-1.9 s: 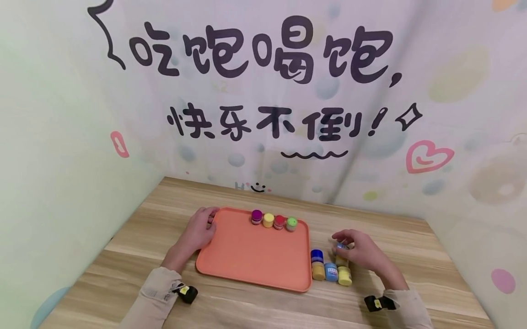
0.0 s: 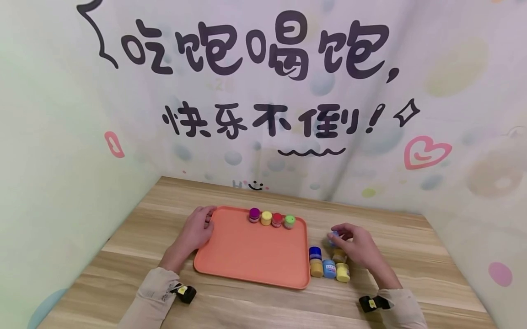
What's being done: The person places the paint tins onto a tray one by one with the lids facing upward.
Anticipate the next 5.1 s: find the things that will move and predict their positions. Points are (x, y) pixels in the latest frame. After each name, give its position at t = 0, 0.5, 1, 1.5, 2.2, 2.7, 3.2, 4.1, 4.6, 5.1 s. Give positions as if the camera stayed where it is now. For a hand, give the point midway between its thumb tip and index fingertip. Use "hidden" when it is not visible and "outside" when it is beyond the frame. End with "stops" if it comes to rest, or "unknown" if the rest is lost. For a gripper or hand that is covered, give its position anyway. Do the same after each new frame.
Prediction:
light blue paint tin: (333, 238) (328, 234) (319, 232) (309, 230) (294, 231) (284, 232) (274, 229) (262, 229) (258, 228) (252, 226)
right hand: (328, 233) (324, 229) (317, 228) (307, 227) (293, 228) (283, 229) (272, 228) (260, 227) (254, 227) (253, 227)

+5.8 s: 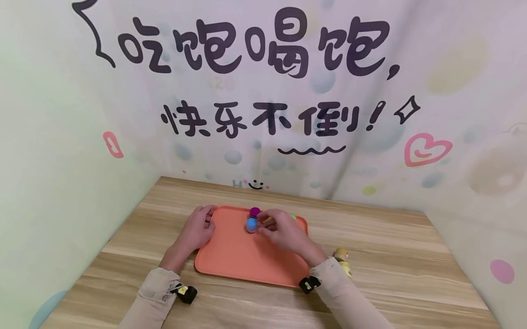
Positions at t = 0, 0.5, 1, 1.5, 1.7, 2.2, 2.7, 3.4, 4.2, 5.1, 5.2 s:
dark blue paint tin: (315, 253) (315, 253) (315, 253) (315, 253) (315, 253) (315, 253) (317, 250) (318, 248) (304, 239) (287, 236) (285, 235)
right hand: (256, 225) (273, 220) (293, 221) (303, 231) (306, 237) (309, 249) (309, 251) (312, 240) (297, 233) (279, 231) (277, 231)

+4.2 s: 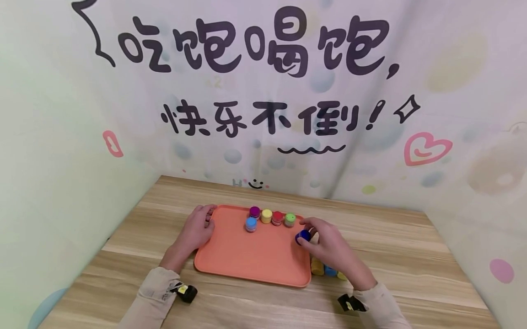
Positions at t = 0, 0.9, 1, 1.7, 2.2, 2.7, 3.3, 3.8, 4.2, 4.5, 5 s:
dark blue paint tin: (303, 238) (287, 235) (284, 234) (278, 230) (269, 229) (265, 227) stops
right hand: (297, 232) (279, 230) (276, 230) (271, 229) (265, 229) (264, 227) (266, 226) (276, 223) (285, 226) (294, 229) (308, 235)

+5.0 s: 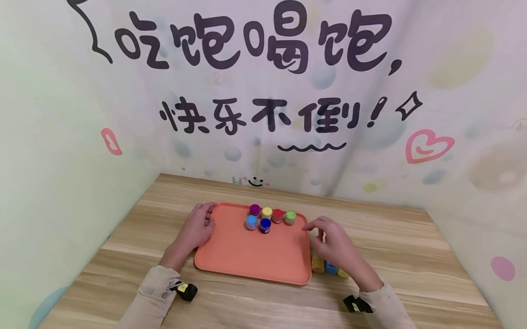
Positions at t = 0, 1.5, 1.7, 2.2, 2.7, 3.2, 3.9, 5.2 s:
ochre paint tin: (318, 265) (318, 261) (318, 261) (319, 260) (319, 257) (318, 252) (315, 246) (296, 236)
right hand: (308, 234) (312, 261) (312, 261) (313, 263) (313, 257) (312, 249) (309, 247) (293, 238)

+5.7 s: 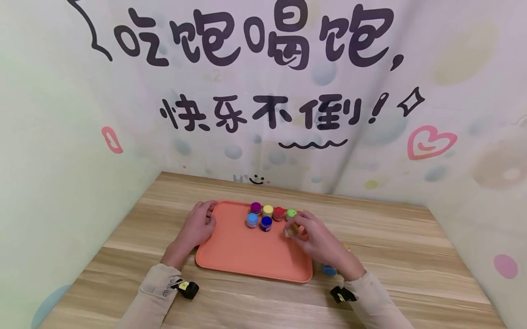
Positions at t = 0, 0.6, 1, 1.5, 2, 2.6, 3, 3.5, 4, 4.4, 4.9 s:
ochre paint tin: (291, 231) (285, 229) (283, 227) stops
right hand: (287, 235) (281, 233) (278, 230) (278, 227) (279, 228) (286, 226) (295, 227) (308, 232) (317, 242) (322, 249) (324, 259)

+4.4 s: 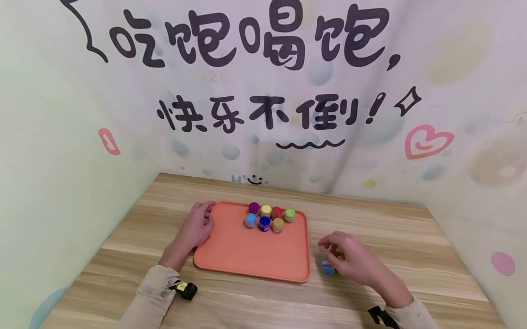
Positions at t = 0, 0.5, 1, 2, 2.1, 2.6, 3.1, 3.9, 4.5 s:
light blue paint tin: (328, 266) (328, 266) (327, 264) (326, 262) (326, 261) (324, 258) (318, 253) (307, 245) (301, 240)
right hand: (320, 249) (321, 259) (319, 261) (318, 264) (317, 263) (314, 257) (309, 255) (298, 247) (291, 241)

